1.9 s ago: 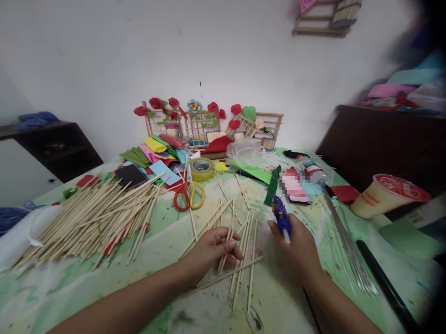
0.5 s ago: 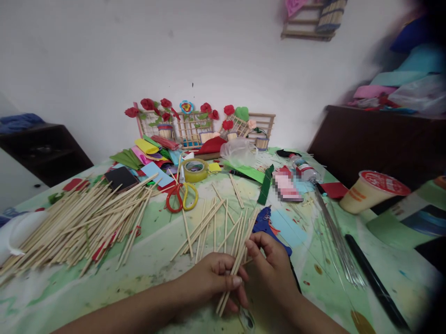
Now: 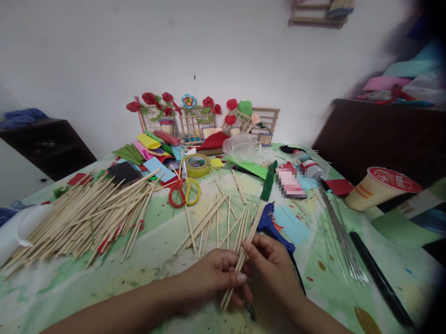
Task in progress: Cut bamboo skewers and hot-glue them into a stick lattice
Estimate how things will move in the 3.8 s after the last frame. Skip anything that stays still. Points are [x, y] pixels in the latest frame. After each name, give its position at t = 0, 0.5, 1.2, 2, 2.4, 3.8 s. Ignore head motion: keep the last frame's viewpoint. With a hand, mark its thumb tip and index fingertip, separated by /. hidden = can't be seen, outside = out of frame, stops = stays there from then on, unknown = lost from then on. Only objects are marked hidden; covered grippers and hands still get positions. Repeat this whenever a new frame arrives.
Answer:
blue hot glue gun: [271, 226] [271, 226] [271, 226] [271, 226] [267, 224] [256, 245]
pair of bamboo skewers: [243, 255] [247, 253] [229, 261] [220, 246] [205, 215] [206, 215]
left hand: [250, 277]/[250, 283] [243, 258]/[246, 252] [235, 241]/[228, 250] [220, 215]/[216, 223] [202, 195]/[200, 202] [203, 196]/[201, 204]
right hand: [243, 240]/[247, 257] [245, 242]/[252, 257] [227, 268]/[235, 283] [245, 249]/[244, 249] [277, 241]/[278, 234] [253, 253]/[258, 260]

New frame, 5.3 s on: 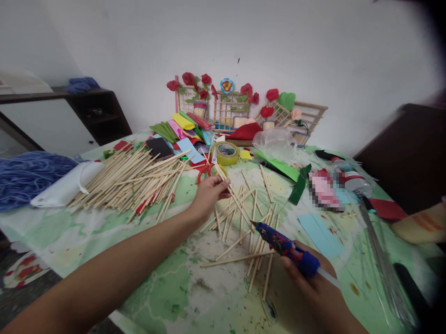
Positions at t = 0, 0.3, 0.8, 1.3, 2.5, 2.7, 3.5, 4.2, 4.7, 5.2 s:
blue hot glue gun: [287, 249] [289, 248] [289, 248] [289, 247] [300, 230] stops
pair of bamboo skewers: [233, 198] [234, 196] [234, 195] [234, 194] [238, 197] [243, 202] [255, 219] stops
left hand: [233, 180]/[228, 187] [231, 179]/[228, 185] [230, 177]/[226, 183] [227, 175]/[225, 181] [226, 179]/[224, 182] [230, 185]/[230, 187] [238, 196]/[238, 199] stops
right hand: [282, 255]/[287, 266] [284, 254]/[290, 269] [284, 253]/[292, 270] [285, 254]/[288, 264] [298, 238]/[308, 235] [297, 236]/[303, 226] [282, 250]/[284, 248] [282, 250]/[282, 252] [282, 250]/[281, 253] [281, 252]/[279, 256]

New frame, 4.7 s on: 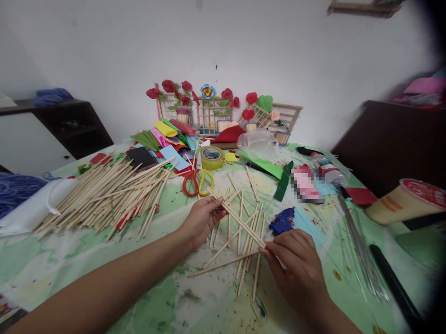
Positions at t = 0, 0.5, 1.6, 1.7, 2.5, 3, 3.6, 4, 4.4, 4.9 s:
left hand: [222, 200]/[223, 202] [223, 200]/[225, 203] [236, 207]/[230, 215] [237, 207]/[230, 216] [233, 203]/[234, 208] [233, 200]/[229, 209] [234, 204]/[229, 213] stops
right hand: [265, 248]/[265, 250] [264, 250]/[263, 254] [260, 251]/[262, 262] stops

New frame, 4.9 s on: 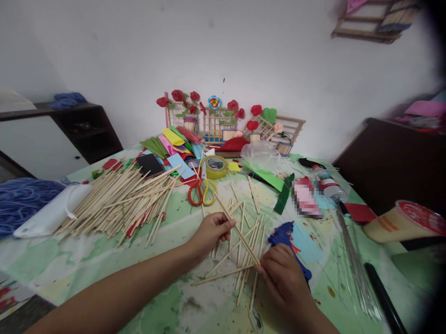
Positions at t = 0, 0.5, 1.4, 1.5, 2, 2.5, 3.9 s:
pair of bamboo skewers: [236, 229] [235, 227] [235, 227] [234, 227] [234, 230] [237, 229] [226, 219]
left hand: [236, 221]/[230, 228] [235, 218]/[229, 225] [235, 218]/[229, 226] [235, 218]/[229, 226] [235, 223]/[236, 225] [239, 227]/[238, 233] [230, 219]/[229, 218]
right hand: [260, 267]/[261, 277] [293, 237]/[295, 244] [305, 204]/[318, 207] [305, 203]/[316, 207] [245, 249]/[248, 262] [246, 248]/[252, 264] [243, 247]/[237, 245]

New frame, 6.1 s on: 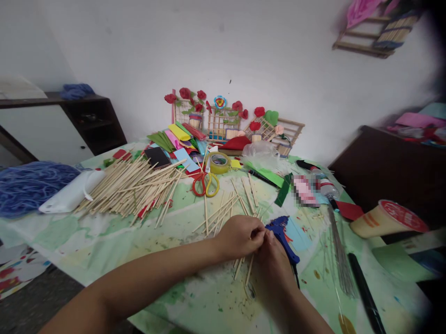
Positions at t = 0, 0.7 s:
left hand: [261, 233]/[264, 236] [269, 243]/[273, 243]

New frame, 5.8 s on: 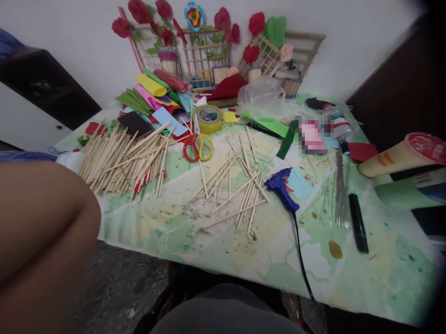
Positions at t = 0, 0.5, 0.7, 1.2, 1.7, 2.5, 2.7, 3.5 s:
pair of bamboo skewers: [252, 177] [252, 177] [252, 177] [252, 178] [257, 177] [229, 197] [232, 203] [239, 202]
single bamboo skewer: hidden hidden hidden [233, 177] [213, 172] [226, 201] [230, 205] [237, 203]

